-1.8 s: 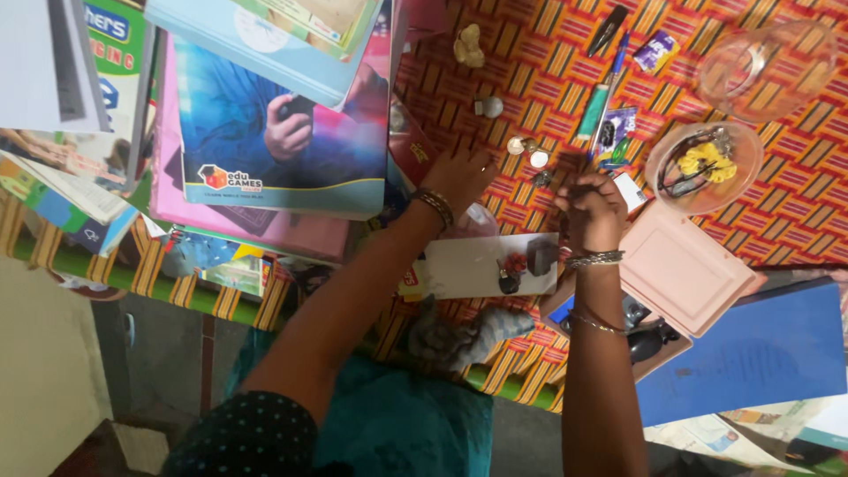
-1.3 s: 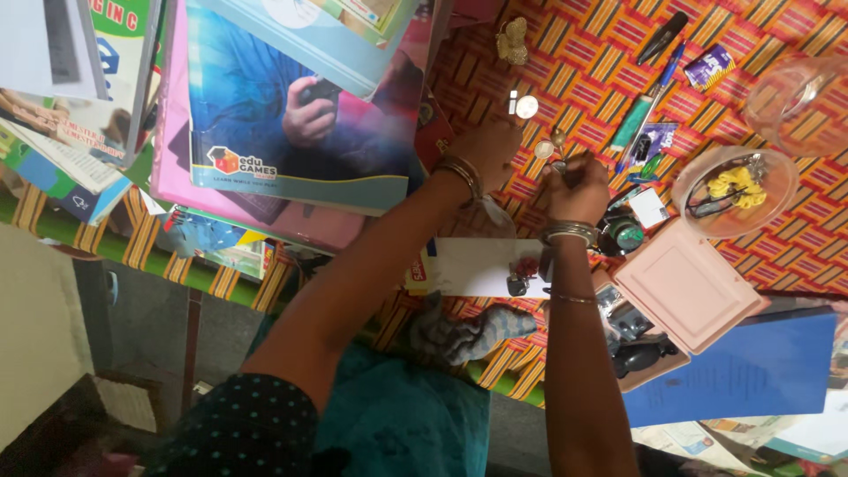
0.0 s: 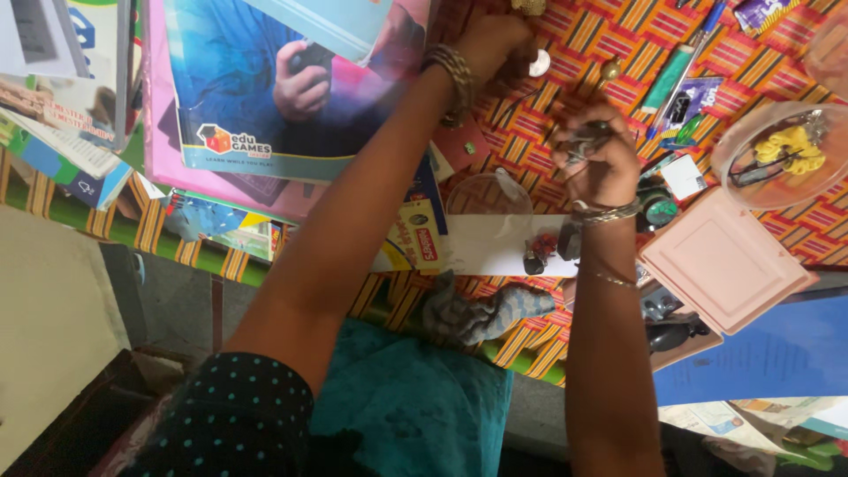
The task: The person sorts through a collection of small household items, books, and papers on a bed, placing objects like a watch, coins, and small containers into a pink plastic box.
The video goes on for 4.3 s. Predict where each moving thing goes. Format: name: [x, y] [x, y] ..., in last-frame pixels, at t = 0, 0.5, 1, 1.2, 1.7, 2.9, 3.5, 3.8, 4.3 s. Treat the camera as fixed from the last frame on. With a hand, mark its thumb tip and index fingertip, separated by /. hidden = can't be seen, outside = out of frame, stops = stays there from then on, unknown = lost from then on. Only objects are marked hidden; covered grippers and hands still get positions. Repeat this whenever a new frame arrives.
black wristwatch: [652, 208] [652, 208] [646, 218] [644, 221] [639, 229] [563, 144] [580, 107] [582, 92] [582, 92]
small green bottle: hidden hidden hidden hidden hidden [553, 125] [553, 125] [553, 125] [558, 94]
left hand: [532, 31]/[531, 61] [536, 52]/[524, 44] [714, 135]/[706, 151] [765, 159]/[763, 156] [583, 236]/[628, 198] [554, 178]/[557, 147] [559, 115]/[551, 90] [535, 141]/[517, 91] [561, 114]/[535, 78]
right hand: [593, 141]/[594, 125] [513, 111]/[530, 107] [753, 186]/[763, 170] [827, 188]/[806, 173] [630, 262]/[648, 230] [625, 164]/[649, 152] [632, 138]/[681, 125] [655, 145]/[669, 145] [640, 115]/[678, 104]

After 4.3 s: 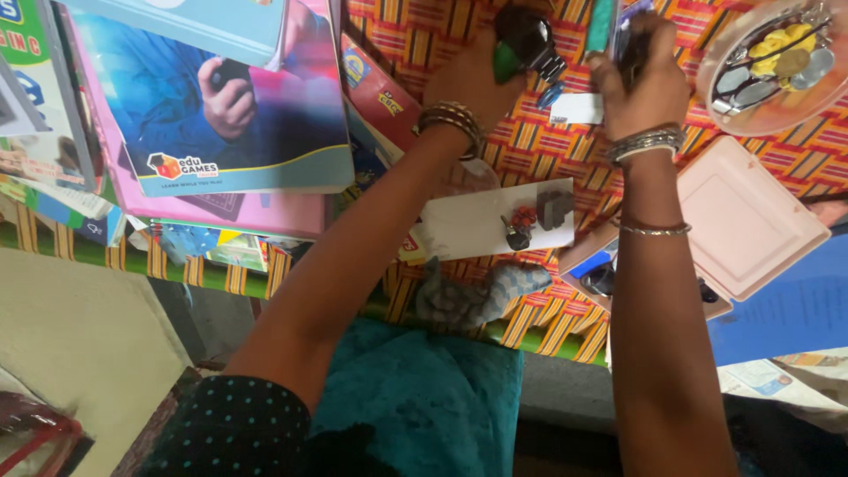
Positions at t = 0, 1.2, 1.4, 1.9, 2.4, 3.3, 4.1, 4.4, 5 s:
small green bottle: [505, 61] hidden hidden [474, 160] [463, 179] hidden [433, 277] [438, 295] [481, 272]
red beaded keychain: [519, 225] [519, 225] [519, 225] [519, 225] [519, 225] hidden [442, 239] [447, 255] [611, 318]
small white card: [576, 109] [576, 109] [576, 109] [576, 109] [548, 117] [519, 128] [498, 134] [508, 206] [485, 220]
black and silver oval clip: [631, 50] hidden hidden hidden hidden hidden hidden hidden [624, 350]
small green clip: hidden [612, 103] [693, 107] [635, 156] hidden hidden hidden hidden [651, 345]
left hand: [524, 80]/[492, 48] [535, 121]/[540, 97] [534, 118]/[540, 93] [477, 112]/[489, 124] [474, 138]/[475, 146] [503, 242]/[490, 227] [439, 217]/[446, 217] [449, 233]/[454, 239] [584, 310]/[590, 277]
right hand: [608, 64]/[646, 43] [597, 108]/[617, 104] [679, 101]/[676, 103] [636, 165]/[625, 144] [531, 118]/[557, 126] [498, 120]/[534, 112] [524, 109]/[528, 107] [519, 176]/[538, 162] [690, 342]/[653, 306]

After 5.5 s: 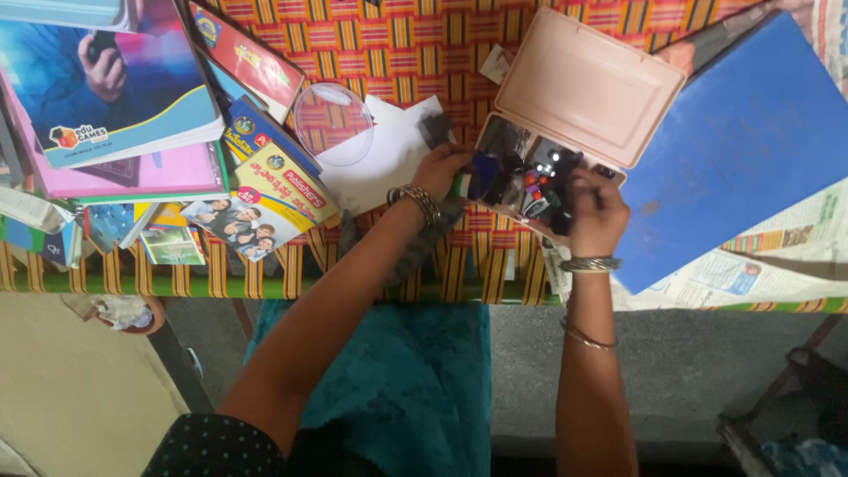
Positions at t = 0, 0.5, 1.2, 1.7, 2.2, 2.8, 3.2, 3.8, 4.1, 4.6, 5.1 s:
small green bottle: [457, 187] [459, 176] [474, 175] [484, 230] [542, 164] [511, 149] [515, 150] hidden hidden hidden hidden
flat clear round lid: [333, 125] [333, 125] [333, 125] [333, 125] [333, 125] [333, 125] [333, 125] [333, 125] [333, 125] [314, 86] [305, 78]
black and silver oval clip: hidden hidden hidden hidden hidden hidden hidden hidden [604, 190] outside outside
left hand: [469, 156]/[474, 153] [461, 153]/[466, 144] [470, 155]/[473, 150] [494, 190]/[496, 179] [490, 188]/[491, 170] [505, 206]/[503, 200] [489, 189]/[507, 150] [509, 209]/[536, 157] [439, 188]/[445, 142] [385, 121]/[392, 91] [371, 124]/[374, 116]
right hand: [589, 178]/[580, 170] [537, 146]/[539, 148] outside [497, 220]/[500, 195] [540, 186]/[560, 167] [538, 246]/[540, 234] [564, 232]/[564, 216] [550, 223]/[560, 214] [594, 180]/[608, 180] [516, 65]/[523, 45] [466, 160]/[464, 109]

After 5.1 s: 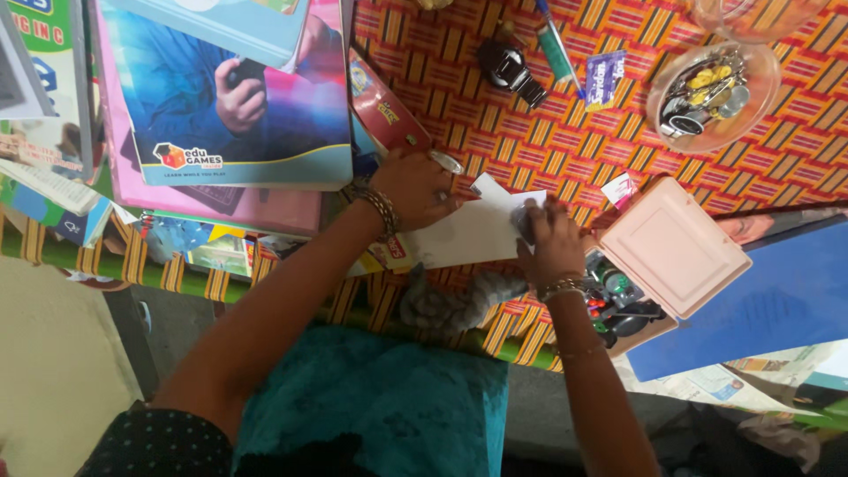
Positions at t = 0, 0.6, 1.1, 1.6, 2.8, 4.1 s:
flat clear round lid: [431, 172] [442, 205] [442, 205] [431, 197] [475, 170] [504, 162]
small gray block: [526, 221] [610, 307] [566, 283] hidden hidden hidden
left hand: [451, 201]/[451, 188] [517, 269]/[524, 262] [528, 295]/[547, 280] [452, 217]/[470, 200] [481, 144]/[474, 138] [518, 139]/[521, 129]
right hand: [521, 244]/[532, 200] [587, 308]/[617, 307] [542, 308]/[551, 305] [526, 297]/[568, 273] [588, 170]/[592, 156] [679, 143]/[683, 143]

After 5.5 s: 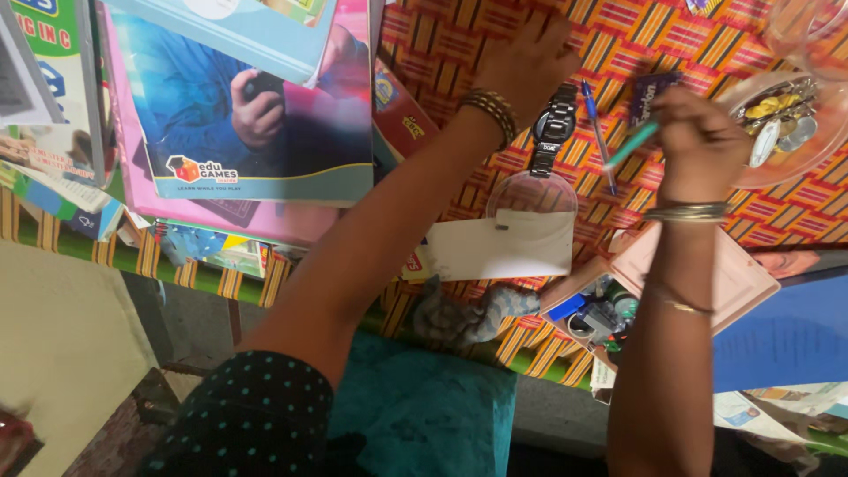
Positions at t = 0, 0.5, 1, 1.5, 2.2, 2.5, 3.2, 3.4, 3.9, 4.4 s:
teal tube: [632, 144] [685, 126] [737, 107] hidden hidden hidden hidden hidden [644, 148] [771, 94]
black snap hair clip: hidden hidden hidden hidden [604, 75] [619, 89] [567, 107] [574, 103] [571, 105] [602, 161]
clear plastic bowl: [811, 33] hidden hidden hidden hidden hidden [640, 129] [627, 110] [632, 127] [632, 127]
left hand: [549, 73]/[565, 57] [518, 28]/[518, 14] unknown
right hand: [676, 115]/[675, 100] [696, 7]/outside [647, 119]/[667, 101] [680, 131]/[698, 99] [765, 152]/[781, 138] [769, 102]/[792, 103] [608, 144]/[605, 131] [588, 122]/[602, 116] [654, 164]/[664, 161] [699, 182]/[700, 180]

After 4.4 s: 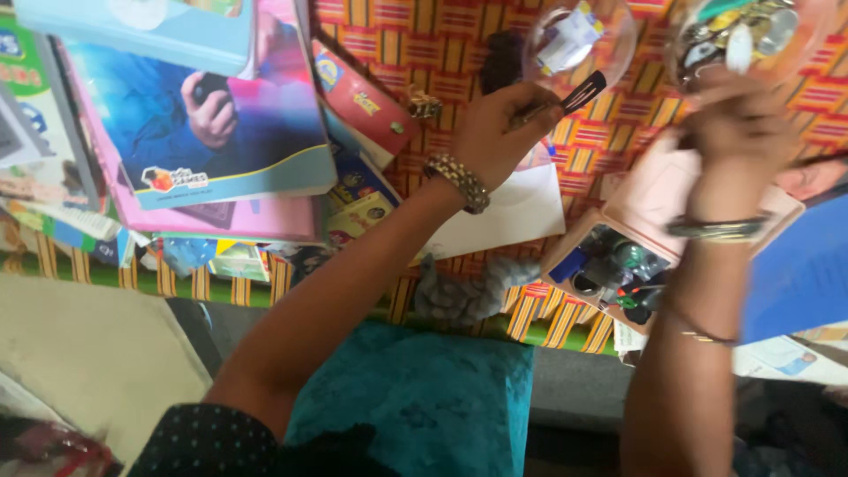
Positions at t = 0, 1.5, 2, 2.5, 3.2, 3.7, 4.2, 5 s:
black wristwatch: [501, 64] [501, 64] [501, 64] [501, 64] [501, 64] [501, 64] [475, 60] [639, 291]
purple Saridon tablet strip: [567, 40] [798, 34] [809, 53] [814, 30] [781, 41] [781, 41] hidden hidden
blue ballpoint pen: [559, 84] [559, 84] [559, 84] [559, 84] [567, 160] [582, 26] hidden hidden
gold hair claw: [424, 103] [424, 103] [424, 103] [424, 103] [429, 172] [476, 136] [427, 161] [527, 279]
left hand: [558, 109]/[555, 100] [737, 54]/[737, 41] [711, 127]/[752, 84] [440, 147]/[448, 116] [437, 159]/[435, 151] [476, 124]/[486, 119] [416, 144]/[430, 129] [523, 260]/[532, 254]
right hand: [702, 104]/[703, 101] [837, 54]/outside unknown

